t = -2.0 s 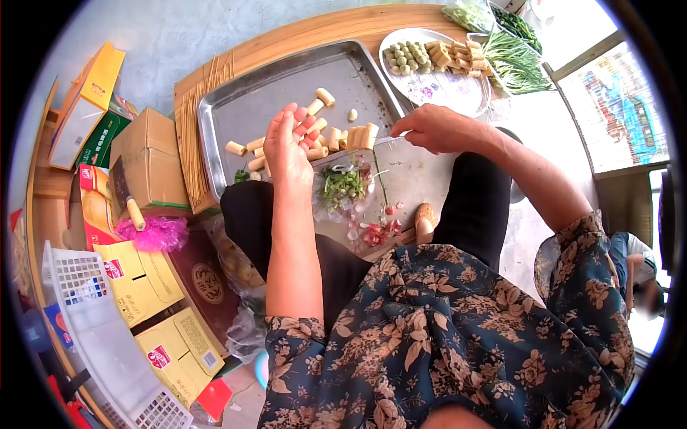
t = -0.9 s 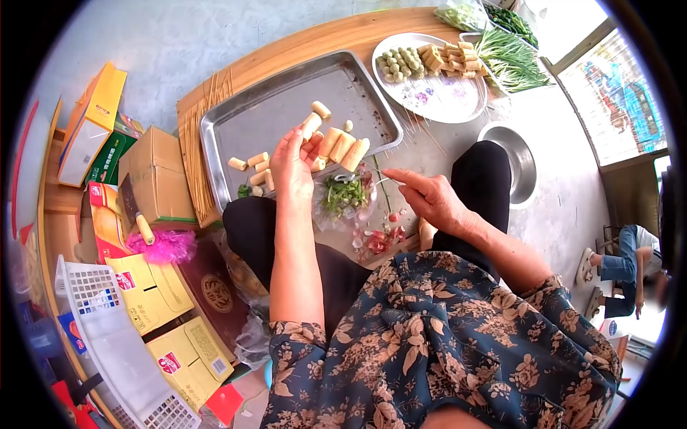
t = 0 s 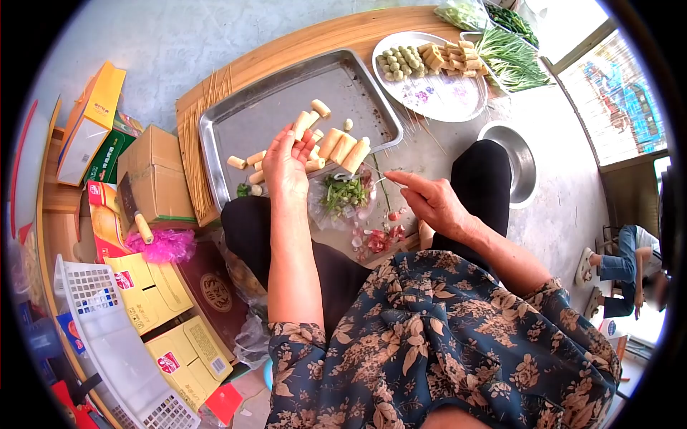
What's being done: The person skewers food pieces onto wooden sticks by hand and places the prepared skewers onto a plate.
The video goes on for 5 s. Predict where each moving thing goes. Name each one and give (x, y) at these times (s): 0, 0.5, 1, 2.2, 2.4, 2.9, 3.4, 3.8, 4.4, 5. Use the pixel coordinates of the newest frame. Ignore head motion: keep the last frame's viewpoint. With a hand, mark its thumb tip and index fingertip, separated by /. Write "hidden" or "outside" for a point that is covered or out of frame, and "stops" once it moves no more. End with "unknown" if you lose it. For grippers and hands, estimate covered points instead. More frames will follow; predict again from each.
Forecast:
wooden skewer loaded with tan rolls: (350, 153) (349, 152) (344, 147) (446, 70) (454, 59) (450, 56) (445, 54) stops
thin wooden skewer: hidden hidden hidden hidden hidden hidden hidden hidden (402, 135) (419, 177)
left hand: (290, 132)/(293, 124) (298, 131)/(302, 124) (301, 131)/(304, 124) (313, 133)/(316, 127) (318, 134)/(321, 129) (328, 134)/(333, 130) (321, 132)/(326, 127) (312, 129)/(315, 129) (303, 129)/(314, 132) (327, 127)/(333, 128)
right hand: (408, 194)/(393, 173) (405, 193)/(390, 173) (398, 189)/(384, 169) (469, 104)/(463, 92) (473, 82)/(467, 75) (459, 76)/(455, 73) (468, 104)/(464, 96) (422, 144)/(419, 142) (403, 141)/(402, 144) (420, 182)/(419, 185)

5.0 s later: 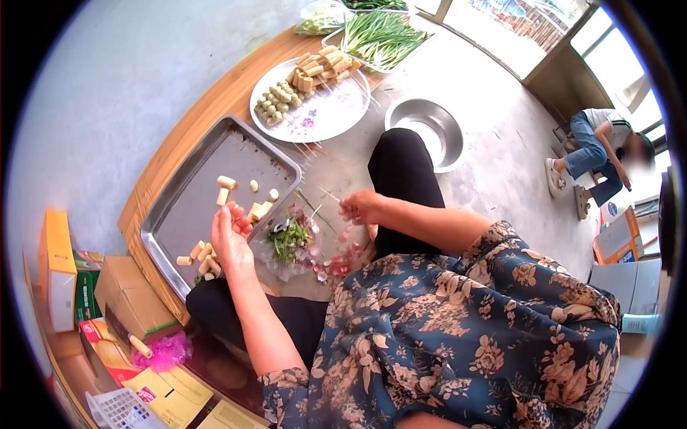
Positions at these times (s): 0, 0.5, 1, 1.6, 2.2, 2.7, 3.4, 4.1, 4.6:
thin wooden skewer: (336, 199) (348, 224) (318, 259) (288, 264) (269, 217) (270, 200) (267, 196) (264, 202) (288, 192)
tan tube-shaped food roll: hidden hidden hidden (259, 211) (259, 211) (259, 211) (259, 211) (259, 211) (240, 204)
left hand: (223, 208)/(230, 205) (244, 199)/(245, 193) (226, 207)/(233, 199) (213, 228)/(215, 220) (210, 227)/(214, 219) (186, 229)/(191, 223) (199, 219)/(204, 212) (200, 217)/(206, 210) (212, 210)/(228, 208)
right hand: (340, 203)/(339, 206) (370, 254)/(375, 264) (351, 279)/(353, 284) (330, 282)/(337, 286) (309, 210)/(292, 207) (294, 189)/(291, 189) (289, 193)/(286, 191) (284, 206)/(283, 203) (294, 201)/(274, 196)

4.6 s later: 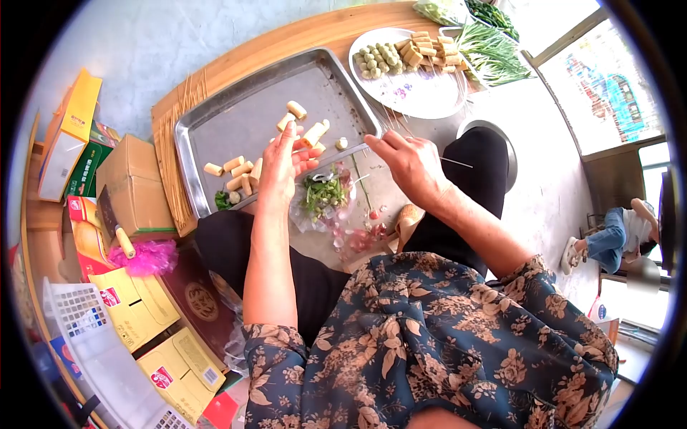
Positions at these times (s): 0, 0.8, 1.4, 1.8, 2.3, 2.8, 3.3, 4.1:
thin wooden skewer: (386, 145) (357, 164) (354, 165) (350, 162) (362, 151) (354, 133) (338, 138) (325, 144)
tan tube-shaped food roll: (315, 134) (299, 131) (299, 131) (304, 132) (327, 135) (344, 139) (331, 141) (323, 145)
left hand: (292, 125)/(304, 132) (288, 130)/(294, 127) (288, 131)/(295, 129) (293, 131)/(301, 129) (309, 133)/(315, 133) (269, 127)/(275, 122) stops
right hand: (390, 157)/(375, 141) (380, 179)/(362, 169) (374, 180)/(358, 169) (371, 177)/(355, 167) (363, 155)/(348, 145) (371, 139)/(369, 139) (357, 141)/(354, 141) (345, 150)/(345, 148)

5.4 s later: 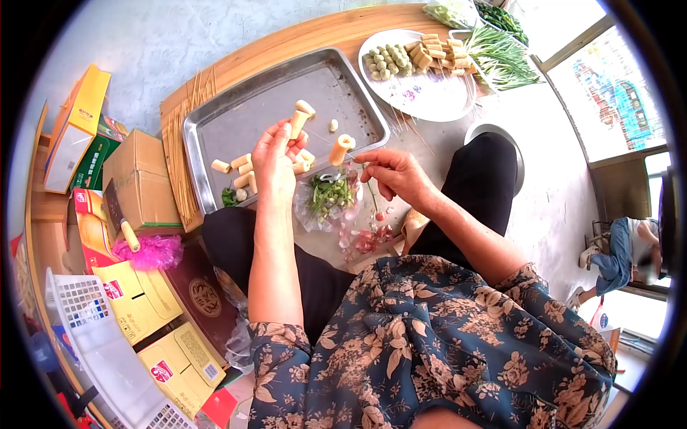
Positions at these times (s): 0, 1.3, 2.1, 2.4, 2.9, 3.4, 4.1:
thin wooden skewer: (354, 158) (346, 96) (328, 90) (325, 92) (341, 95) (343, 140) (340, 160)
tan tube-shaped food roll: (341, 150) (333, 101) (323, 94) (321, 95) (327, 95) (326, 134) (325, 150)
tan tube-shaped food roll: (297, 123) (326, 102) (321, 97) (321, 97) (320, 94) (316, 129) (315, 142)
tan tube-shaped food roll: (306, 108) (306, 108) (306, 108) (306, 108) (300, 95) (292, 120) (293, 121)
left hand: (285, 126)/(289, 122) (269, 128)/(271, 121) unknown
right hand: (372, 171)/(357, 162) (362, 102)/(350, 102) (342, 93)/(339, 94) (338, 90)/(337, 91) (355, 97)/(339, 96) (359, 150)/(343, 142) (356, 173)/(342, 163)

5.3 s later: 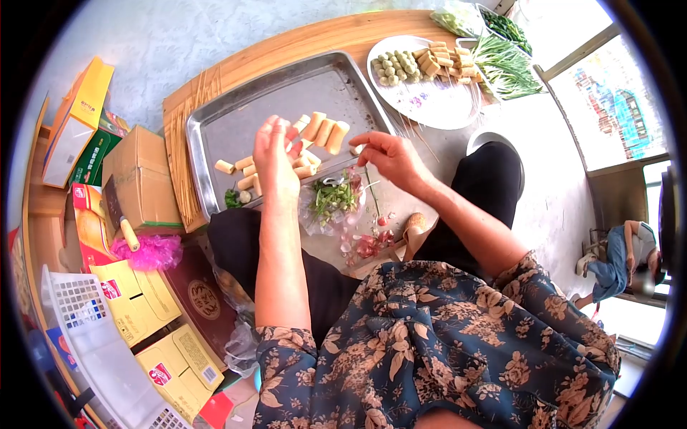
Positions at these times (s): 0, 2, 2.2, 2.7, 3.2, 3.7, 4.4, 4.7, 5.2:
thin wooden skewer: (352, 145) (322, 112) (314, 118) (336, 126) (353, 141) (355, 155) (355, 158) (357, 156) (393, 134)
tan tube-shaped food roll: (337, 136) (317, 116) (311, 119) (324, 124) (336, 137) (345, 149) (345, 152) (347, 150) (382, 121)
tan tube-shaped food roll: (324, 132) (307, 120) (303, 124) (312, 124) (323, 135) (334, 140) (335, 143) (337, 141) (374, 111)
tan tube-shaped food roll: (313, 127) (296, 127) (294, 130) (302, 122) (308, 132) (322, 134) (327, 135) (327, 134) (367, 101)
tan tube-shaped food roll: (302, 123) hidden hidden (291, 120) (295, 133) (309, 128) (318, 128) (318, 127) (354, 94)
left hand: (283, 122)/(282, 118) (251, 126)/(250, 117) (251, 125)/(250, 118) (257, 125)/(257, 123) (285, 128)/(289, 123) (297, 126)/(301, 119) (308, 125)/(308, 122) (306, 125)/(305, 119) (300, 123)/(298, 118)
right hand: (367, 153)/(355, 145) (339, 113)/(335, 113) (336, 121)/(334, 120) (358, 134)/(344, 126) (374, 154)/(358, 139) (374, 166)/(359, 160) (365, 165)/(356, 160) (362, 165)/(357, 162) (405, 153)/(397, 149)

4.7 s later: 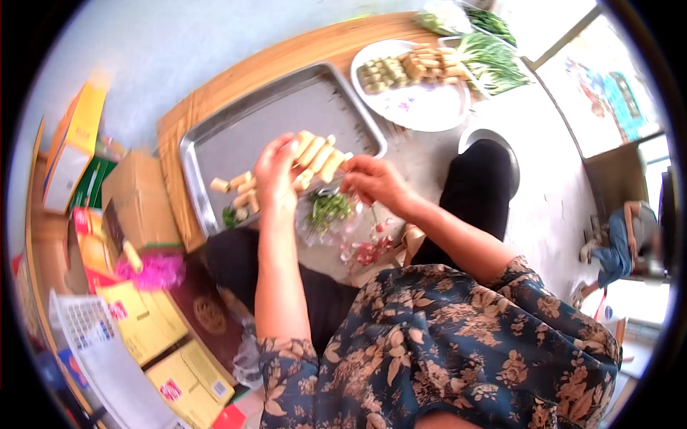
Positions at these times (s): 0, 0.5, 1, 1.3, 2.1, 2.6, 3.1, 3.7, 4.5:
thin wooden skewer: (342, 169) (371, 147) (438, 71) (437, 69) (432, 71) stops
thin wooden skewer: hidden hidden hidden hidden hidden hidden (378, 160) (396, 195) (396, 223)
tan tube-shaped food roll: (332, 165) (356, 136) (432, 60) stops
tan tube-shaped food roll: (321, 158) (346, 128) (430, 54) stops
tan tube-shaped food roll: (310, 151) (334, 120) (427, 48) stops
tan tube-shaped food roll: (302, 145) (324, 113) (422, 41) stops
left hand: (291, 143)/(291, 137) (285, 142)/(283, 136) (292, 145)/(296, 140) (296, 145)/(299, 141) (288, 143)/(292, 138) (274, 136)/(283, 141) (274, 137)/(283, 140) (294, 137)/(302, 138) (342, 160)/(350, 160)
right hand: (349, 178)/(344, 175) (391, 162)/(383, 158) (443, 82)/(440, 79) (440, 79)/(439, 77) (432, 121)/(429, 117) (389, 166)/(387, 168) (378, 166)/(379, 167) (420, 235)/(420, 238) (445, 286)/(442, 291)

